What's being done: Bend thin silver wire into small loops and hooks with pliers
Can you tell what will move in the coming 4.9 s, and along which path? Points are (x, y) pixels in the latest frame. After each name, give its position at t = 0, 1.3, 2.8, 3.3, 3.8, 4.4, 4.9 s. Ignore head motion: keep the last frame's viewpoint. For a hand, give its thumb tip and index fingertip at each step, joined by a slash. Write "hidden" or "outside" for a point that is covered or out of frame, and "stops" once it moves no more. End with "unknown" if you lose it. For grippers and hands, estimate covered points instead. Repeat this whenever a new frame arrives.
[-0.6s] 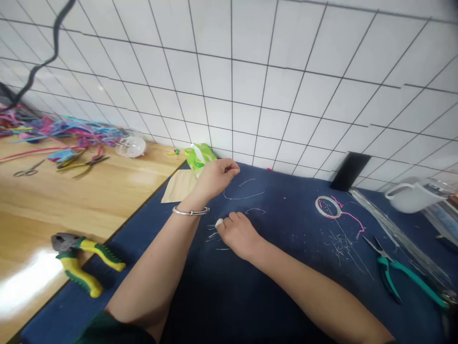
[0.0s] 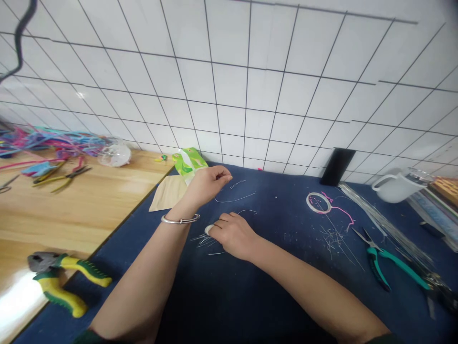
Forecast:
curved thin wire with pink tip: hidden hidden (244, 217) (278, 237) (284, 244) (276, 230) (268, 222)
short thin silver wire: hidden (238, 209) (277, 196) (294, 198) (296, 203) (278, 187) (278, 194)
left hand: (229, 177)/(230, 180) (235, 204)/(233, 208) (263, 201)/(261, 206) (288, 208)/(285, 214) (294, 216)/(292, 222) (282, 202)/(281, 204) (272, 195)/(271, 195)
right hand: (218, 232)/(213, 235) (249, 216)/(244, 214) (291, 194)/(285, 191) (304, 190)/(303, 182) (303, 191)/(304, 187) (297, 188)/(301, 175) (279, 200)/(279, 192)

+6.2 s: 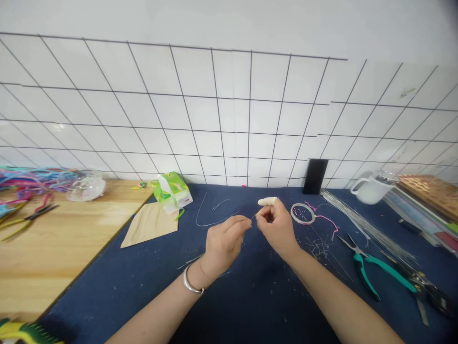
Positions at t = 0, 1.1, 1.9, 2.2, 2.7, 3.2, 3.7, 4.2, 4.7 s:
curved thin wire with pink tip: hidden hidden hidden hidden hidden hidden hidden (230, 251) (250, 264)
short thin silver wire: (253, 217) (227, 232) (218, 233) (218, 233) hidden hidden hidden hidden hidden
short thin silver wire: hidden hidden hidden (223, 249) (240, 235) (243, 228) (245, 227) (248, 223) (254, 234)
left hand: (243, 229)/(254, 225) (210, 223)/(210, 229) (209, 211)/(209, 213) (215, 215)/(214, 220) (235, 240)/(237, 244) (239, 236)/(235, 241) (241, 236)/(240, 240) (249, 229)/(247, 233) (257, 229)/(253, 235)
right hand: (260, 216)/(261, 204) (245, 229)/(243, 220) (228, 271)/(221, 273) (234, 259)/(231, 259) (248, 232)/(243, 227) (254, 223)/(247, 219) (254, 221)/(248, 219) (258, 216)/(253, 211) (260, 218)/(259, 212)

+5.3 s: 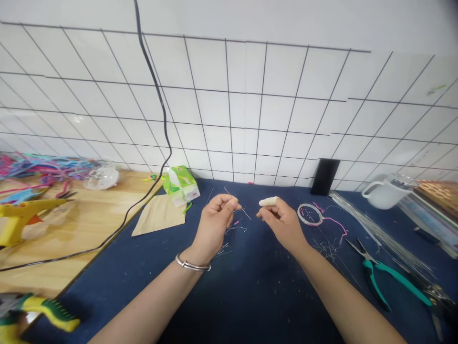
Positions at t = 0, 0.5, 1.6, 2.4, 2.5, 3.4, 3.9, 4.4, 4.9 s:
short thin silver wire: (238, 204) (251, 210) (260, 218) (240, 211) (237, 210) hidden hidden hidden hidden
short thin silver wire: hidden hidden hidden hidden hidden hidden (215, 241) (250, 221) (250, 221)
left hand: (236, 200)/(236, 202) (242, 206)/(242, 208) (251, 232)/(260, 230) (234, 216)/(242, 214) (225, 216)/(227, 218) (208, 245)/(209, 246) (205, 243)/(204, 249) (242, 223)/(243, 227) (241, 222)/(246, 226)
right hand: (264, 211)/(261, 205) (260, 214)/(261, 206) (265, 214)/(269, 202) (253, 219)/(255, 209) (252, 220)/(253, 212) (246, 231)/(242, 223) (245, 235)/(240, 228) (256, 222)/(253, 220) (259, 219)/(258, 223)

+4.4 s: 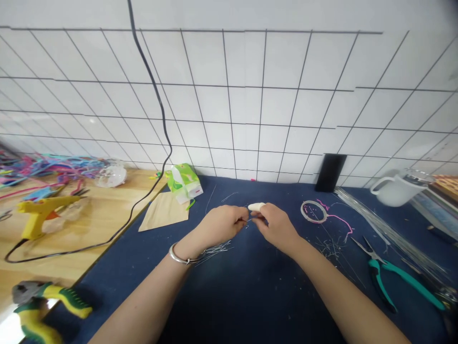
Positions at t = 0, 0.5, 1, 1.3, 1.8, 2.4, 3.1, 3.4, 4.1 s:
curved thin wire with pink tip: hidden hidden hidden (250, 252) (247, 233) (241, 228) (239, 235) (237, 233) (241, 224)
short thin silver wire: (250, 218) (250, 218) (253, 218) (258, 232) (247, 208) (247, 212) (253, 214) (254, 214) (251, 212)
left hand: (242, 221)/(243, 225) (241, 219)/(246, 224) (246, 224)/(247, 230) (262, 223)/(260, 229) (247, 203)/(246, 204) (245, 202)/(243, 203) (255, 213)/(254, 212) (255, 213)/(256, 213) (248, 208)/(250, 211)
right hand: (256, 219)/(253, 217) (259, 216)/(258, 220) (262, 215)/(258, 217) (269, 213)/(266, 208) (270, 206)/(271, 191) (257, 213)/(257, 202) (256, 217)/(256, 204) stops

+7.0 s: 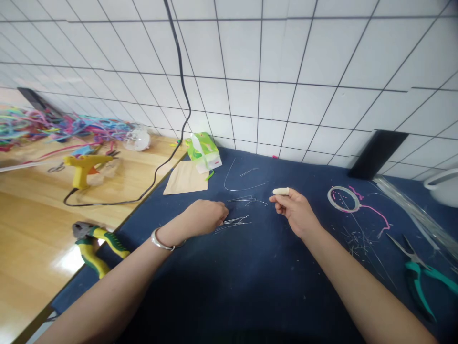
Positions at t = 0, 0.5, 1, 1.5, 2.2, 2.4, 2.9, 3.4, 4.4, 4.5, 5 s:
curved thin wire with pink tip: hidden hidden hidden hidden hidden hidden hidden hidden (281, 208) (276, 207) (272, 203)
short thin silver wire: hidden hidden (228, 218) (238, 218) (284, 189) (285, 190) (286, 191) (295, 191) (274, 174) (272, 173) (285, 185)
left hand: (222, 218)/(220, 222) (219, 218)/(218, 223) (220, 214)/(219, 220) (219, 211)/(218, 217) (270, 189)/(274, 194) (270, 192)/(272, 200) (271, 198)/(273, 204) (289, 203)/(287, 208) (283, 180)/(279, 181) (280, 177)/(276, 178) (284, 181)/(282, 184)
right hand: (278, 196)/(276, 193) (277, 198)/(274, 195) (272, 203)/(269, 199) (264, 220)/(257, 218) (298, 189)/(295, 187) (300, 186)/(296, 183) (303, 189)/(298, 188) (310, 185)/(310, 173) (305, 186)/(304, 176) (297, 191)/(297, 180) (293, 192)/(295, 181)

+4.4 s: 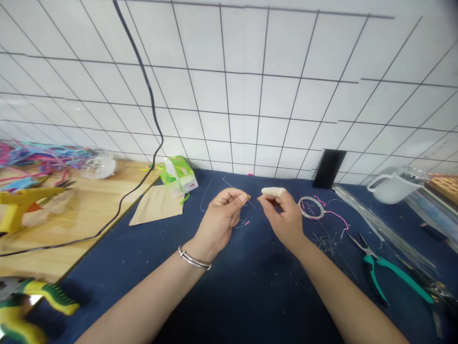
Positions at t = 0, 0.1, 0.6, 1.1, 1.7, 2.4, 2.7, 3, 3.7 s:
curved thin wire with pink tip: (247, 223) (243, 222) (240, 219) (236, 212) (231, 205) hidden hidden hidden hidden
short thin silver wire: (239, 193) (238, 193) (251, 202) (257, 207) (257, 219) (223, 217) hidden hidden hidden
short thin silver wire: hidden hidden hidden hidden hidden hidden hidden (210, 243) (226, 205)
left hand: (247, 197)/(245, 199) (244, 195)/(242, 196) (249, 199)/(247, 200) (250, 212)/(258, 212) (258, 231)/(264, 229) (210, 225)/(212, 224) (205, 240)/(202, 243) (204, 241)/(200, 247) (214, 212)/(218, 215)
right hand: (266, 201)/(264, 192) (260, 206)/(259, 197) (258, 206)/(259, 197) (259, 206)/(264, 196) (256, 211)/(261, 202) (253, 208)/(252, 204) (253, 208)/(252, 205) (254, 208)/(252, 205) (247, 211)/(246, 202)

